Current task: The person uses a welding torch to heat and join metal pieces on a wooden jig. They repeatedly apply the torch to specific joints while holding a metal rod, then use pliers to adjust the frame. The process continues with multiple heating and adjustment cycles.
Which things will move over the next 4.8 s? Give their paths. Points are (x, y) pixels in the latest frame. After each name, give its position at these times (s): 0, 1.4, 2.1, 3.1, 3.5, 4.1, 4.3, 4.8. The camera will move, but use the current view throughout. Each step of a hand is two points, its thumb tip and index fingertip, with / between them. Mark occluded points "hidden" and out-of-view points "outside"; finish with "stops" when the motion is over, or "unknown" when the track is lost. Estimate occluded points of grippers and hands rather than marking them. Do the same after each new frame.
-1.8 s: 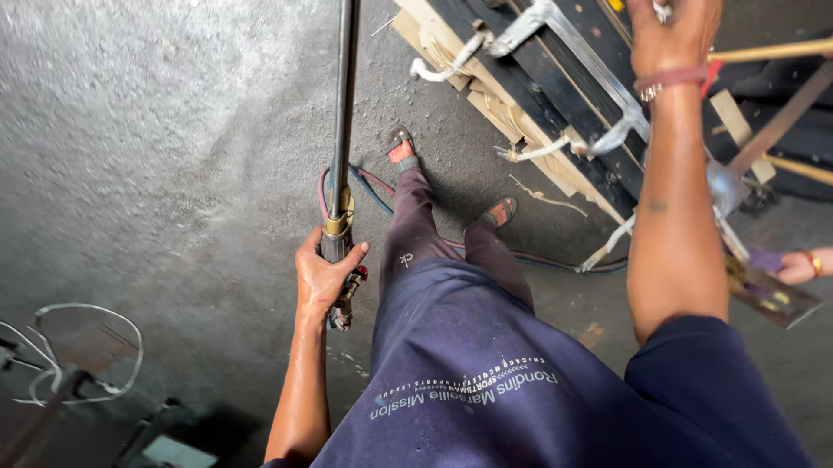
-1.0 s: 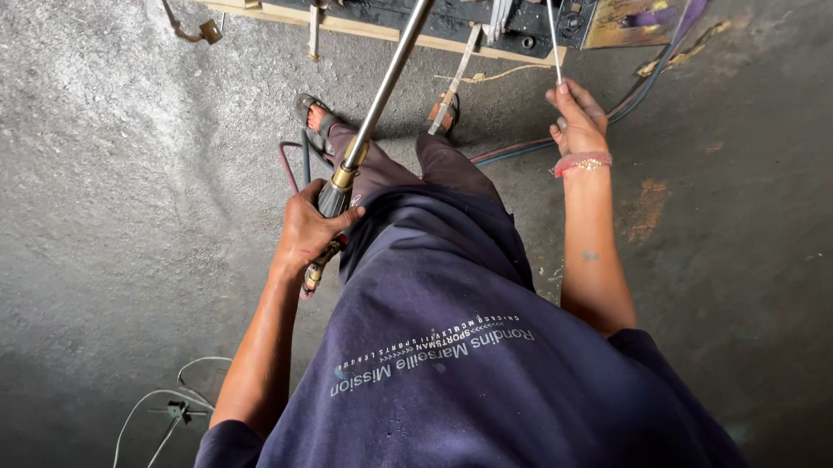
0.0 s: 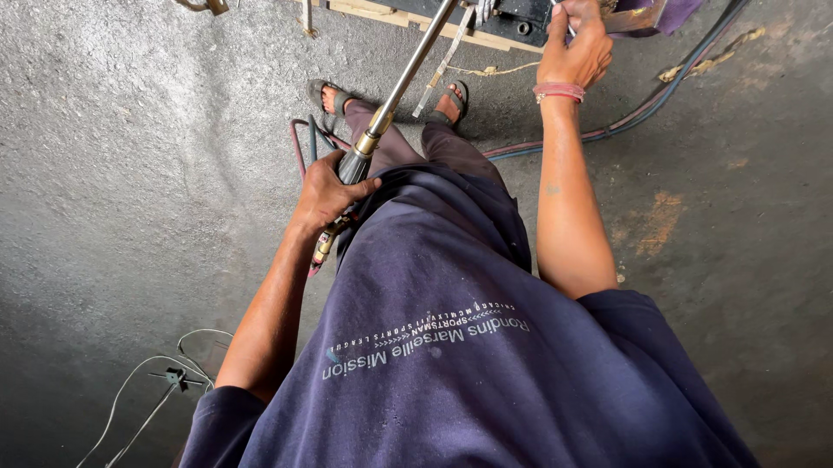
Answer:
thin metal filler rod: (562, 16) (548, 8) (551, 13) outside outside (530, 4) outside outside
left hand: (378, 184)/(355, 174) (376, 178)/(353, 167) (374, 180)/(345, 155) (373, 183)/(350, 164) (374, 184)/(352, 167) (375, 181)/(353, 166) (376, 179)/(354, 162) (378, 180)/(342, 148)
right hand: (560, 4)/(566, 8) (550, 9)/(561, 9) (543, 10)/(557, 5) (544, 1)/(554, 9) (544, 2)/(554, 8) (533, 12)/(543, 15) (531, 8)/(543, 11) (526, 3)/(537, 13)

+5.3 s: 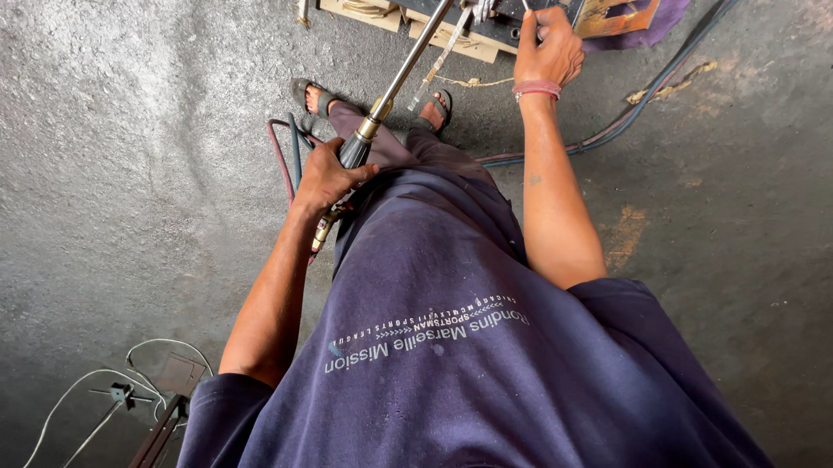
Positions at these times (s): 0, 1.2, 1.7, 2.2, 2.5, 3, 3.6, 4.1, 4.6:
gas welding torch: (375, 116) (374, 116) (377, 117) (379, 119) (379, 123) (382, 120) (385, 110) (381, 111) (328, 136)
thin metal filler rod: (526, 7) (527, 8) (533, 10) (525, 5) (529, 9) (537, 10) (537, 12) (540, 13) (545, 29)
left hand: (379, 171)/(346, 144) (377, 173)/(350, 158) (379, 172)/(354, 157) (381, 175)/(358, 164) (380, 176)/(356, 161) (382, 174)/(357, 165) (382, 167)/(359, 158) (380, 167)/(356, 160) (344, 183)/(313, 164)
right hand: (529, 16)/(537, 27) (528, 10)/(536, 21) (537, 12)/(546, 19) (526, 11)/(535, 19) (533, 11)/(542, 20) (542, 16)/(551, 25) (543, 24)/(550, 33) (547, 24)/(554, 33) (557, 77)/(543, 84)

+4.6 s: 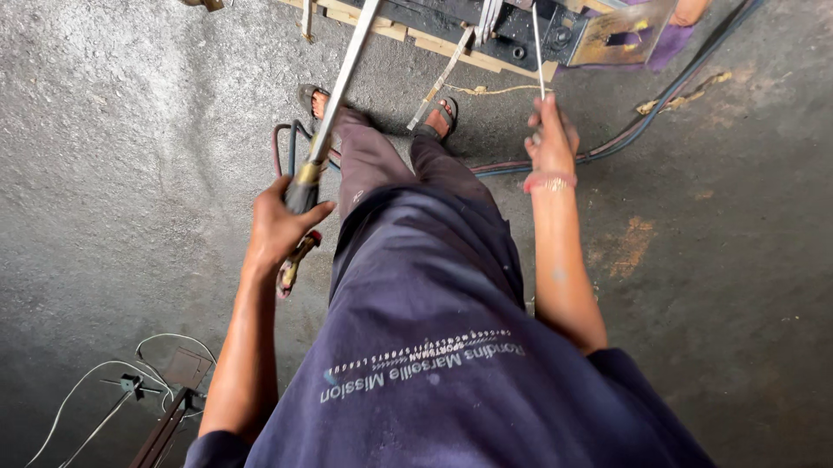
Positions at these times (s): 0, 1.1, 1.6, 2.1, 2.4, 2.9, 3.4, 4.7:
gas welding torch: (314, 159) (189, 185) (239, 188) (231, 207) (229, 201) (224, 195) (223, 184) (414, 135)
thin metal filler rod: (539, 52) (536, 19) outside outside outside hidden hidden (588, 62)
left hand: (329, 207)/(298, 185) (268, 196)/(252, 193) (286, 205)/(272, 203) (264, 217)/(254, 222) (259, 211)/(250, 215) (252, 210)/(244, 219) (252, 204)/(241, 209) (413, 186)/(390, 173)
right hand: (549, 101)/(536, 106) (554, 61)/(550, 65) outside outside outside unknown

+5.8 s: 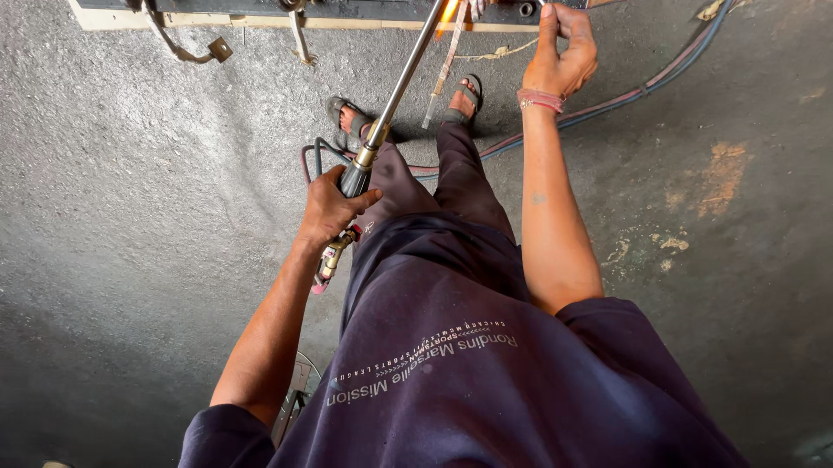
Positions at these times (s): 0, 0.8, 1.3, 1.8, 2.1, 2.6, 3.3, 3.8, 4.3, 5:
thin metal filler rod: (541, 4) (532, 1) outside outside (525, 4) (528, 2) (524, 4) (521, 6) hidden hidden
right hand: (549, 11)/(553, 13) (538, 13)/(545, 15) (535, 9)/(543, 12) (533, 6)/(539, 10) (532, 4)/(541, 9) (532, 5)/(542, 10) outside/(542, 7) (518, 1)/(531, 3) outside/(533, 3) outside/(532, 1)

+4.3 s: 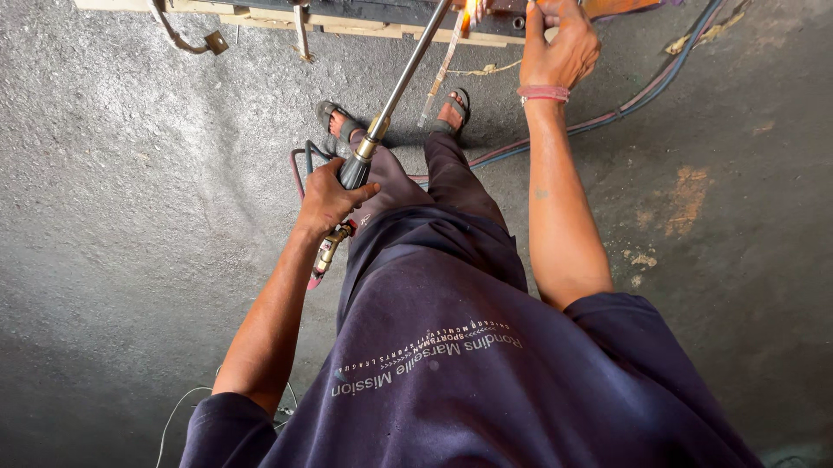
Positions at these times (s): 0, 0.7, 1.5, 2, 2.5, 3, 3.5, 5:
gas welding torch: (374, 133) (374, 134) (376, 135) (374, 134) (377, 131) (375, 134) (368, 145) (236, 361)
left hand: (380, 188)/(358, 180) (380, 190)/(358, 182) (382, 191)/(358, 186) (381, 192)/(358, 187) (382, 190)/(358, 184) (381, 191)/(358, 181) (375, 198)/(351, 188) (277, 328)/(269, 340)
right hand: (536, 2)/(546, 7) outside/(545, 5) outside/(544, 5) outside/(542, 8) outside/(540, 11) outside/(538, 2) (577, 44)/(566, 56) (434, 238)/(443, 235)

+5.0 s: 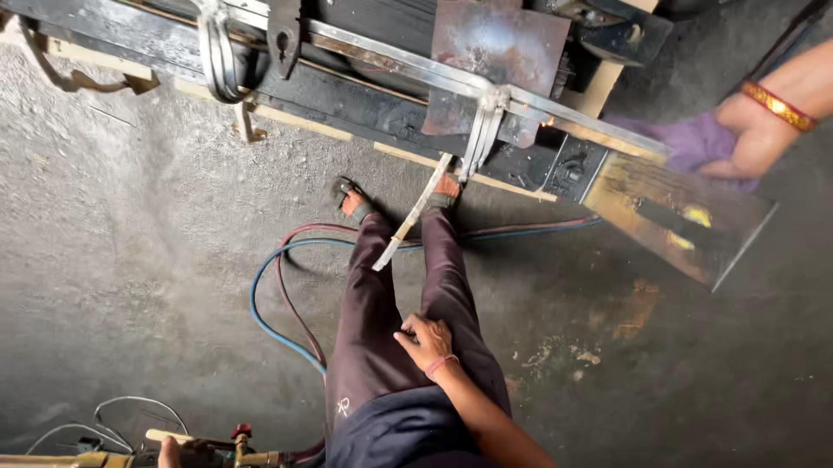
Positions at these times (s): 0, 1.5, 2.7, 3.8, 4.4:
gas welding torch: (117, 459) (130, 409) (126, 398) (132, 354) (155, 361)
left hand: (181, 413)/(168, 419) (198, 392)/(195, 392) (183, 382)/(199, 381) (195, 346)/(196, 348) (222, 345)/(224, 347)
right hand: (394, 331)/(404, 327) (405, 331)/(415, 331) (412, 328)/(422, 327) (431, 321)/(470, 281) (440, 322)/(478, 280)

